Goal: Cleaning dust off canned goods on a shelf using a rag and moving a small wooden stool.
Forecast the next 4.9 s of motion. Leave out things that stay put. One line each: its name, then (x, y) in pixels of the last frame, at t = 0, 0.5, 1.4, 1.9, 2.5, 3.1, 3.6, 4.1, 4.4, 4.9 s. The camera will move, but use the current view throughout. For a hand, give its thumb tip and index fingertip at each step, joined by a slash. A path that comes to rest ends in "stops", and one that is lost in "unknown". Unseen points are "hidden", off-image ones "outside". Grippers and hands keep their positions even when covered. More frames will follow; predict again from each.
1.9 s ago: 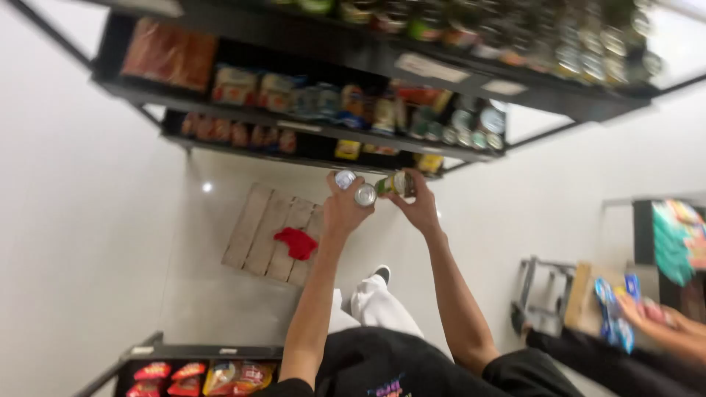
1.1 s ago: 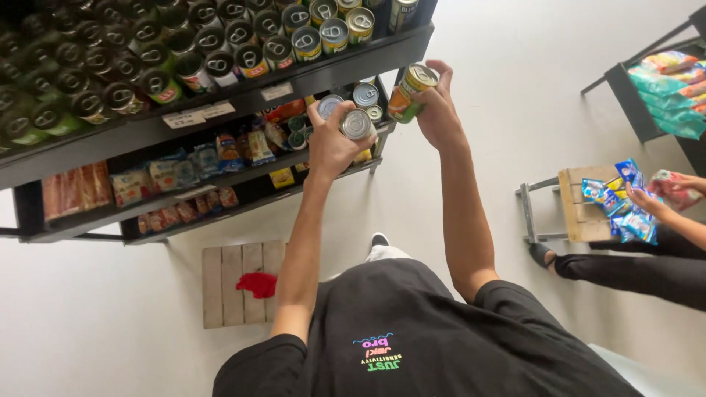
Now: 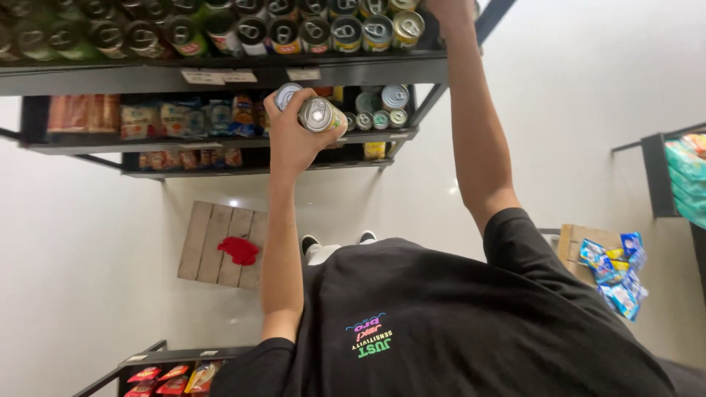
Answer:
green can with gold lid: (321, 116) (313, 93) (327, 99) outside outside outside outside outside outside outside
can with silver lid: (289, 97) (275, 68) (293, 68) outside outside outside outside hidden hidden hidden
left hand: (344, 127)/(318, 96) (337, 105)/(308, 71) (347, 115)/(324, 72) (411, 11)/outside outside outside outside (361, 26)/outside (301, 74)/(307, 43) (315, 85)/(314, 57)

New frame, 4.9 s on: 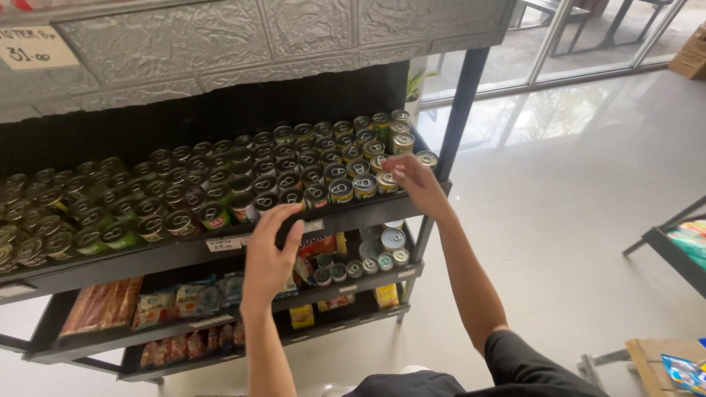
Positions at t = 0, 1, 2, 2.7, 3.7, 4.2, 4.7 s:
red rag: outside outside outside outside outside (260, 396) (463, 304)
left hand: (303, 226)/(301, 208) (223, 358)/(224, 342) outside outside outside (265, 396)/(269, 386) (458, 303)/(440, 278)
right hand: (394, 173)/(387, 159) (374, 292)/(368, 284) (338, 373)/(329, 365) outside/(233, 376) outside outside/(256, 377) (463, 325)/(471, 306)

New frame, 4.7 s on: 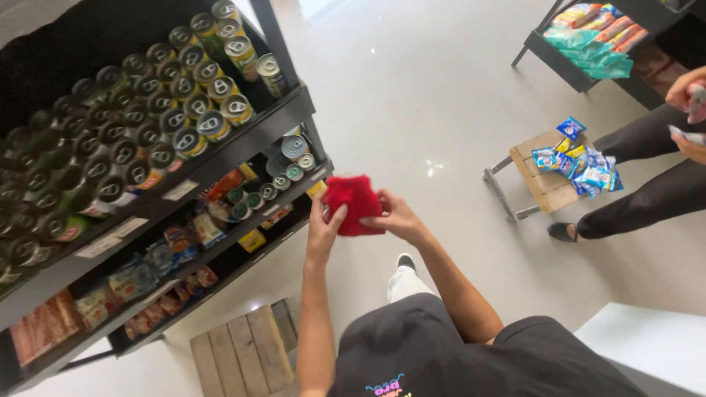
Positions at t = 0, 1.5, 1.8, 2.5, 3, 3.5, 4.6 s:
red rag: (353, 205) outside (299, 9) outside outside outside outside
white and blue can: (271, 74) (271, 74) (271, 74) (271, 74) (255, 81) outside outside
left hand: (347, 207)/(330, 187) outside outside/(295, 14) outside (252, 73)/(250, 87) outside outside
right hand: (355, 224)/(361, 202) outside outside outside outside outside outside

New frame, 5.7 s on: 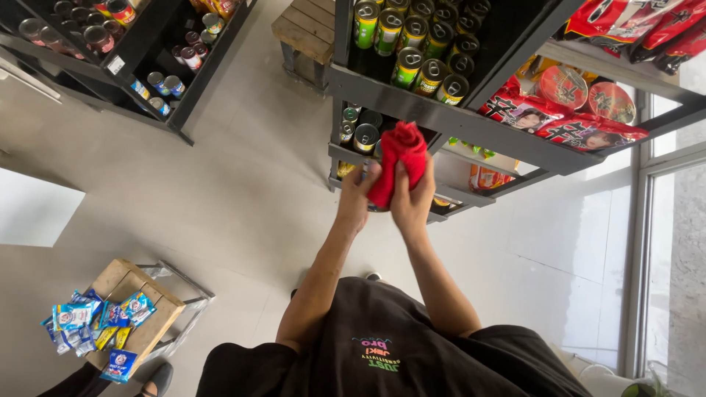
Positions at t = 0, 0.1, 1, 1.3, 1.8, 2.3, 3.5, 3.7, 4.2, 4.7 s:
red rag: (399, 161) (381, 181) (412, 175) (406, 182) (432, 167) (433, 171) (431, 170) (431, 169) stops
white and blue can: (372, 176) (360, 176) (368, 178) (370, 186) (381, 164) (388, 84) hidden hidden hidden hidden
left hand: (383, 161)/(388, 166) (361, 150)/(374, 155) (370, 173)/(370, 149) (378, 181)/(382, 166) (381, 154)/(387, 144) (397, 104)/(382, 64) (390, 45)/(391, 38) (381, 46)/(387, 41) (375, 36)/(381, 49) (378, 64)/(392, 31)
right hand: (395, 162)/(401, 148) (380, 183)/(384, 170) (409, 177)/(412, 161) (400, 181)/(403, 170) (427, 162)/(429, 156) (427, 164)/(433, 154) (427, 162)/(429, 155) (426, 161)/(428, 156) (420, 157)/(423, 148) (420, 159)/(420, 154)

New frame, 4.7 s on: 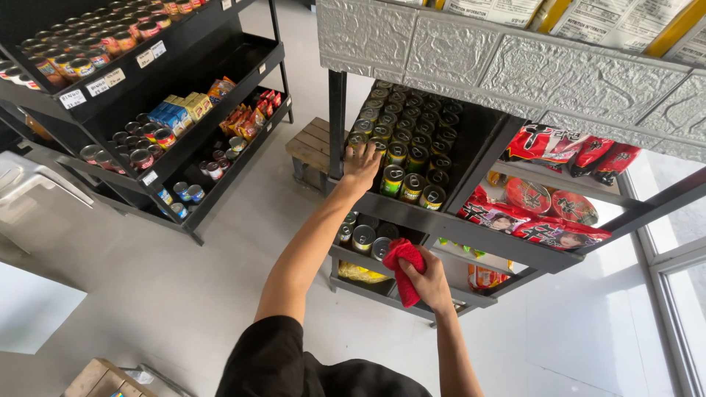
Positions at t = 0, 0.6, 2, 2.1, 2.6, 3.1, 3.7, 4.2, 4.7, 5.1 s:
red rag: (405, 268) (409, 276) (367, 279) (359, 297) (365, 268) (360, 280) (373, 281) (369, 271) (391, 251) (386, 255)
green and yellow can: (392, 180) (381, 169) (352, 275) (352, 267) (355, 278) (329, 264) (336, 253) (340, 228) (343, 256) (381, 214)
left hand: (364, 178)/(375, 154) (389, 176)/(373, 154) (374, 285)/(362, 256) (367, 280)/(356, 257) (367, 283)/(359, 260) (328, 248)/(319, 236) (327, 234)/(330, 240) (350, 216)/(344, 207) (350, 245)/(361, 229) (385, 213)/(381, 196)
right hand: (398, 259)/(399, 255) (399, 266)/(402, 263) (361, 272)/(365, 262) (352, 288)/(355, 274) (357, 268)/(363, 257) (358, 270)/(365, 258) (372, 269)/(374, 256) (363, 244)/(375, 236) (394, 235)/(395, 236) (374, 240)/(395, 216)

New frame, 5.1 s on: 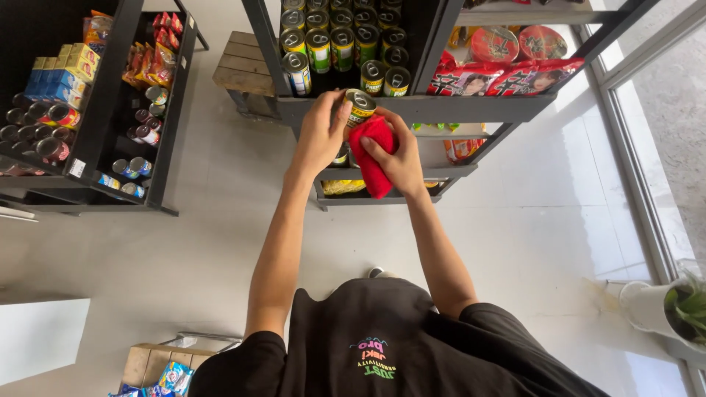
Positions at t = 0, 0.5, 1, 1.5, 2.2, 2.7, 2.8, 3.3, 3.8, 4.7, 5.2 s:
red rag: (374, 154) (355, 122) (326, 124) (325, 129) (369, 118) (341, 104) (361, 91) (373, 95) (387, 119) (342, 137) (380, 139)
green and yellow can: (356, 110) (359, 61) (325, 75) (320, 77) (313, 80) stops
green and yellow can: (372, 77) (372, 77) (372, 77) (372, 77) (371, 64) (347, 94) (357, 120) (361, 144) (363, 157) (335, 139) (353, 126)
left hand: (360, 108)/(348, 91) (348, 84)/(351, 46) (310, 77)/(330, 61) (323, 80)/(330, 77) (380, 71)/(369, 49) (339, 79)/(340, 76) (348, 83)/(354, 94) (358, 101)/(368, 106) (362, 147)/(373, 133) (355, 146)/(343, 112) (368, 137)/(350, 104)
right hand: (357, 143)/(371, 109) (351, 118)/(366, 70) (321, 119)/(337, 76) (320, 125)/(334, 84) (363, 108)/(384, 79) (338, 95)/(359, 53) (357, 83)/(367, 51) (372, 92)/(389, 58) (385, 111)/(406, 91) (338, 137)/(343, 109) (375, 137)/(384, 103)

